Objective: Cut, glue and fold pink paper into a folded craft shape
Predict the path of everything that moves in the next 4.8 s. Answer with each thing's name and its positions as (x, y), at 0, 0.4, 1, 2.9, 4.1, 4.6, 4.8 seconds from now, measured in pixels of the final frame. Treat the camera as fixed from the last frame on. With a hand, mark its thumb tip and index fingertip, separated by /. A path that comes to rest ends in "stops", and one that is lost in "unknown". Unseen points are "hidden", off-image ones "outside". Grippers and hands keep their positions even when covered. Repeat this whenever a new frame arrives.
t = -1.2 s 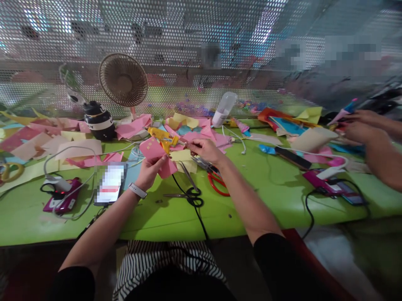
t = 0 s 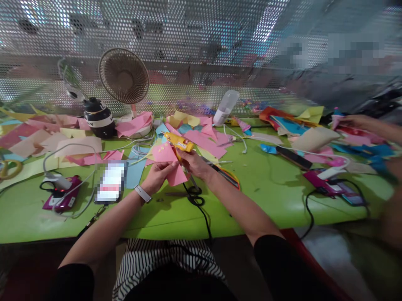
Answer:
pink paper with yellow dots: (168, 161) (163, 159) (153, 155) (154, 155) (155, 155) (152, 151) (151, 148)
yellow hot glue gun: (179, 144) (239, 117) (185, 159) (184, 159) (183, 159) (213, 155) (226, 168)
left hand: (177, 164)/(179, 165) (169, 156)/(167, 156) (165, 154)/(162, 150) (167, 157)/(165, 152) (167, 157)/(165, 152) (162, 152)/(160, 150) (161, 150)/(157, 148)
right hand: (177, 150)/(173, 149) (229, 123)/(220, 125) (177, 168)/(181, 169) (176, 167)/(179, 169) (175, 167)/(182, 169) (204, 162)/(209, 161) (219, 174)/(222, 167)

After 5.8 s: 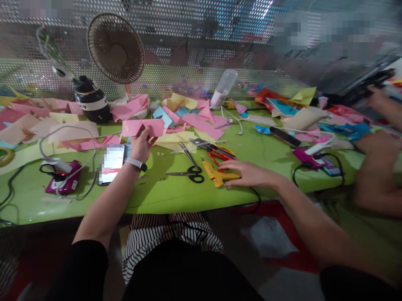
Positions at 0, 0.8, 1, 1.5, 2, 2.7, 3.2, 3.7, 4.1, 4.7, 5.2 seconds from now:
pink paper with yellow dots: (143, 127) (143, 127) (143, 127) (143, 128) (143, 128) (145, 130) (146, 130) (146, 130) (156, 137) (164, 139) (163, 139)
metal tweezers: (188, 154) (189, 144) (191, 141) (187, 146) (179, 152) (179, 155) (179, 156) (181, 152) (189, 148) (188, 150) (193, 143)
left hand: (151, 126)/(147, 127) (152, 126)/(148, 126) (151, 125)/(148, 125) (152, 127)/(148, 126) (152, 127)/(149, 126) (153, 128)/(150, 127) (154, 128)/(151, 127) (155, 130)/(153, 129) (166, 136)/(163, 134) (174, 140)/(171, 138) (174, 140)/(172, 140)
right hand: (222, 182)/(215, 170) (191, 150)/(194, 153) (193, 143)/(195, 142) (179, 149)/(180, 155) (170, 152)/(167, 154) (172, 154)/(168, 154) (170, 157)/(166, 157) (173, 153)/(170, 149) (183, 147)/(179, 142) (181, 146)/(176, 144) (186, 142)/(185, 139)

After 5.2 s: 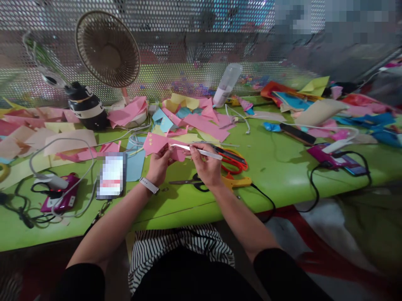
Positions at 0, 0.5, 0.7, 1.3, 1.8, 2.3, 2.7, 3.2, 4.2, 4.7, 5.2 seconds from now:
metal tweezers: (199, 151) (197, 152) (196, 152) (197, 152) (201, 148) (202, 146) (202, 149) (204, 148) (206, 145) stops
right hand: (190, 150)/(189, 146) (189, 151)/(188, 148) (189, 150)/(188, 148) (189, 151)/(188, 148) (194, 146)/(193, 144) (196, 143)/(195, 142) (193, 146)/(192, 144) (194, 144)/(193, 143) (200, 142)/(200, 139) stops

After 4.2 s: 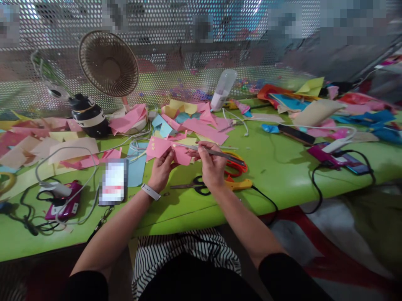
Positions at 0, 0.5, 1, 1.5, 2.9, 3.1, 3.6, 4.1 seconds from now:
pink paper with yellow dots: (169, 150) (169, 149) (169, 150) (169, 149) (163, 154) (167, 148) (140, 145) (137, 148)
metal tweezers: (205, 150) (205, 150) (207, 150) (205, 150) (200, 162) (205, 154) (203, 157) (179, 168)
left hand: (175, 152)/(178, 148) (175, 153)/(177, 149) (175, 152)/(176, 149) (176, 152)/(177, 149) (175, 155)/(172, 151) (181, 158)/(178, 149) (149, 145)/(146, 142) (147, 148)/(144, 146)
right hand: (199, 147)/(199, 144) (199, 146)/(197, 145) (201, 147)/(200, 145) (199, 147)/(198, 145) (185, 156)/(184, 150) (186, 150)/(186, 144) (199, 150)/(189, 151) (170, 168)/(170, 163)

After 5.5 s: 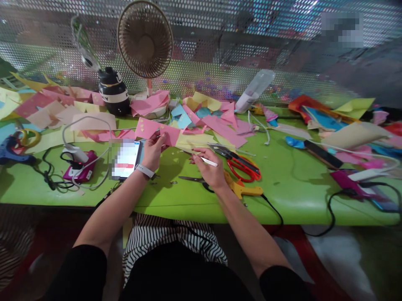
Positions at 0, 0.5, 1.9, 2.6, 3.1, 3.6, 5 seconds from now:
pink paper with yellow dots: (158, 131) (157, 130) (160, 131) (164, 134) (167, 134) stops
yellow hot glue gun: (237, 188) (237, 188) (233, 186) (203, 150) (197, 149) stops
metal tweezers: (202, 158) (206, 157) (202, 139) stops
left hand: (168, 133)/(166, 132) (169, 133)/(164, 132) (170, 134)/(168, 131) (176, 140)/(174, 134) (181, 143)/(180, 137) stops
right hand: (192, 156)/(193, 152) (195, 155)/(196, 154) (245, 192)/(234, 183) (190, 163)/(193, 162) (185, 160)/(188, 160) stops

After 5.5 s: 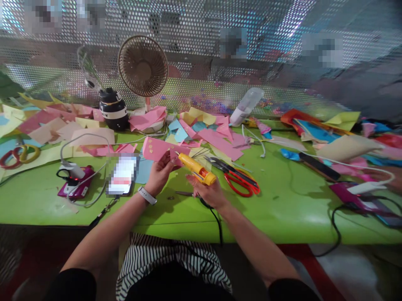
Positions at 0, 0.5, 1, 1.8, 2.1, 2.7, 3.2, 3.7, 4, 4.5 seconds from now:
pink paper with yellow dots: (165, 150) (162, 148) (158, 145) (159, 146) (160, 147) (160, 149) (161, 148) (161, 148) (161, 149) (174, 155)
yellow hot glue gun: (197, 169) (231, 182) (240, 190) stops
metal tweezers: (200, 154) (200, 154) (200, 154) (208, 151) (201, 165) (205, 167) (199, 171) (195, 173) (200, 172) (215, 171)
left hand: (178, 159)/(177, 152) (175, 154)/(171, 147) (171, 151)/(167, 145) (171, 153)/(169, 147) (172, 154)/(169, 145) (173, 155)/(170, 148) (173, 155)/(170, 149) (174, 156)/(171, 150) (173, 156)/(171, 149) (186, 164)/(184, 156)
right hand: (184, 180)/(188, 178) (232, 188)/(234, 181) (241, 175)/(236, 169) (204, 155)/(207, 149) (190, 169)/(191, 168) (189, 166)/(189, 171) (185, 169)/(183, 171) (184, 171)/(181, 170) (187, 171)/(185, 168) (202, 164)/(199, 157)

